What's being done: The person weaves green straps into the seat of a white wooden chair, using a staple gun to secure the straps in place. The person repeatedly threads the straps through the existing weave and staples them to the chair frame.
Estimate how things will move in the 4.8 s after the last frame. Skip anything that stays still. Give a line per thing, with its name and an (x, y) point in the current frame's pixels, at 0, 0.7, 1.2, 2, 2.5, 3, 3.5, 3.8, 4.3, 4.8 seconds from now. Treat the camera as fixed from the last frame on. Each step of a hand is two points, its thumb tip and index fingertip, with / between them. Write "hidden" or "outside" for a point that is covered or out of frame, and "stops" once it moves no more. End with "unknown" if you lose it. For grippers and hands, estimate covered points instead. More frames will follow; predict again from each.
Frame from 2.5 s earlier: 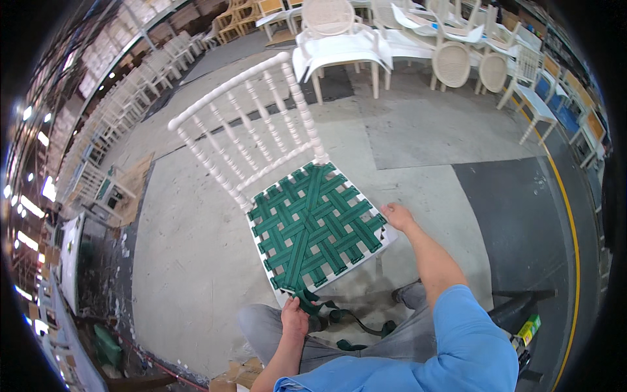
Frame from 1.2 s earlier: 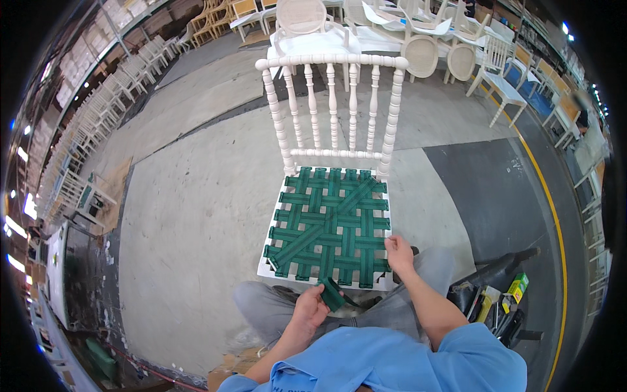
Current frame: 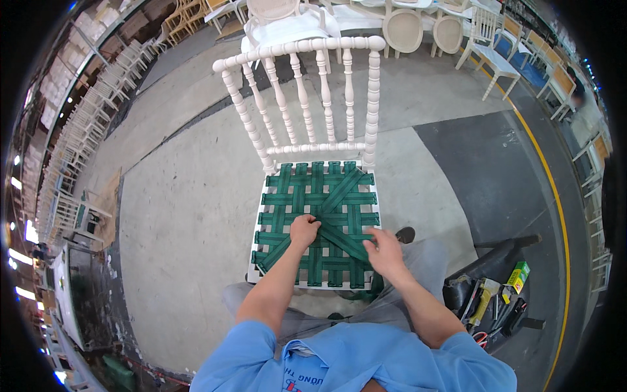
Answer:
long green webbing strap: (345, 244) (313, 221) (312, 226) (356, 243) (353, 250) (335, 245) (335, 250) (330, 251) (325, 247) (332, 238)
left hand: (320, 221)/(314, 219) (307, 213)/(307, 222) (310, 207)/(310, 214) (274, 189)/(280, 193) (276, 192)/(284, 198) (298, 207)/(304, 192) (310, 226)/(315, 227) (301, 226)/(306, 229) (300, 228)/(298, 225) (326, 243)/(327, 236)
right hand: (365, 241)/(367, 229) (327, 205)/(310, 217) (315, 213)/(305, 228) (376, 217)/(388, 209) (376, 221)/(385, 217) (314, 218)/(319, 215) (323, 230)/(326, 225) (314, 222)/(315, 217) stops

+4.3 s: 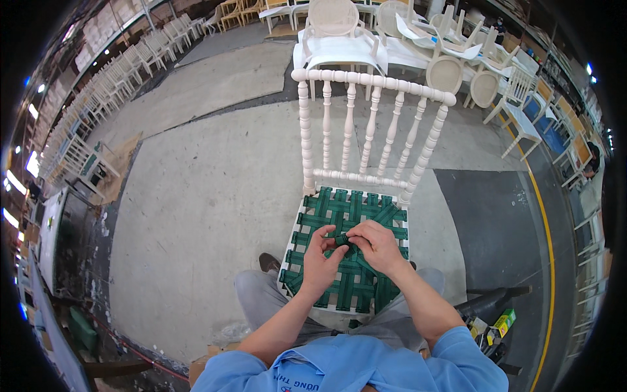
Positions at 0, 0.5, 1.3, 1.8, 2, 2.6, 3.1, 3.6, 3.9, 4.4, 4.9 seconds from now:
white wooden chair with green webbed seat: (353, 214) (353, 214) (352, 216) (342, 218) (356, 224) (362, 218) (352, 215) (353, 225) stops
long green webbing strap: (361, 263) (357, 258) (347, 235) (359, 253) (360, 274) (380, 266) (371, 262) (369, 263) (368, 261) stops
yellow pneumatic staple gun: (476, 329) (476, 329) (476, 329) (476, 329) (476, 329) (485, 341) (436, 219) (335, 190) (334, 191) (328, 193) (327, 194)
left hand: (342, 242)/(340, 238) (350, 260)/(350, 255) (323, 216)/(319, 202) (321, 214)/(318, 200) (320, 212)/(318, 198) (322, 207)/(319, 194) (323, 210)/(319, 196) (324, 210)/(320, 197) (325, 210)/(320, 196) (322, 211)/(321, 205) (322, 211)/(321, 207)
right hand: (352, 239)/(351, 234) (341, 236)/(340, 235) (320, 197)/(320, 196) (341, 199)/(340, 196) (419, 245)/(419, 244) (469, 335)/(475, 331) (426, 213)/(431, 206) (321, 188)/(328, 189) (320, 189)/(328, 191) stops

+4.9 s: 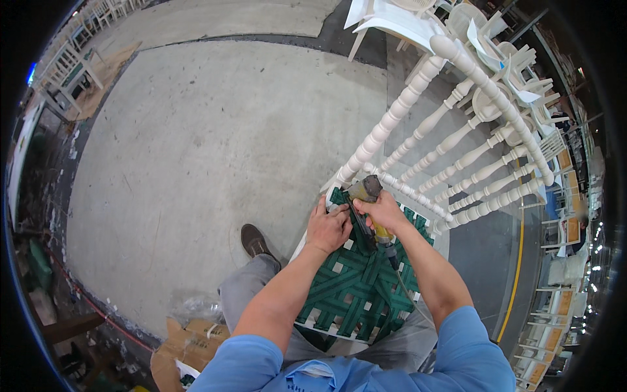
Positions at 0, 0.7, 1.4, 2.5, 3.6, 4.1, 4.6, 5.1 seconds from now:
white wooden chair with green webbed seat: (374, 251) (375, 235) (393, 231) (374, 199) (369, 198) (367, 199) (373, 205) (364, 202)
long green webbing strap: (382, 292) (373, 290) (368, 286) (351, 277) (360, 291) (360, 304) (357, 295) (350, 291)
yellow pneumatic staple gun: (369, 209) (438, 244) (449, 367) (439, 371) stops
left hand: (350, 220)/(349, 213) (345, 215)/(346, 209) (347, 327)/(379, 306) (367, 252)/(350, 251) (331, 268)/(313, 276) (334, 271)/(321, 274) (348, 286)/(333, 284) (360, 310)/(340, 314)
right hand: (355, 201)/(363, 205) (423, 231)/(423, 228) (459, 352)/(451, 352) (449, 327)/(451, 321) (357, 301)/(351, 310) (360, 328)/(356, 338) (353, 313)/(351, 317) (344, 316)/(340, 317)

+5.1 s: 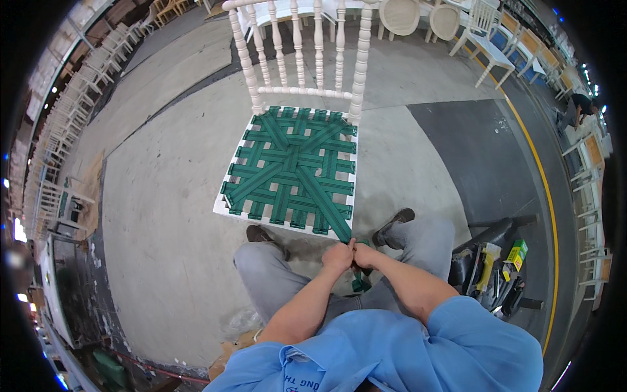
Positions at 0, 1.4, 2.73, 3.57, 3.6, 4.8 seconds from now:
long green webbing strap: (338, 225) (350, 229) (349, 226) (331, 221) stops
yellow pneumatic staple gun: (485, 266) (404, 216) (376, 213) (367, 225) (367, 225) (485, 278)
left hand: (356, 238)/(345, 254) (359, 241)/(350, 253) (362, 242)/(357, 253) (329, 199)/(337, 206) (329, 199)/(337, 206) (327, 223)/(323, 218)
right hand: (347, 253)/(347, 256) (393, 212)/(397, 209) (358, 212)/(365, 211) (346, 224)/(357, 224) (346, 224)/(357, 224) (492, 259)/(485, 264)

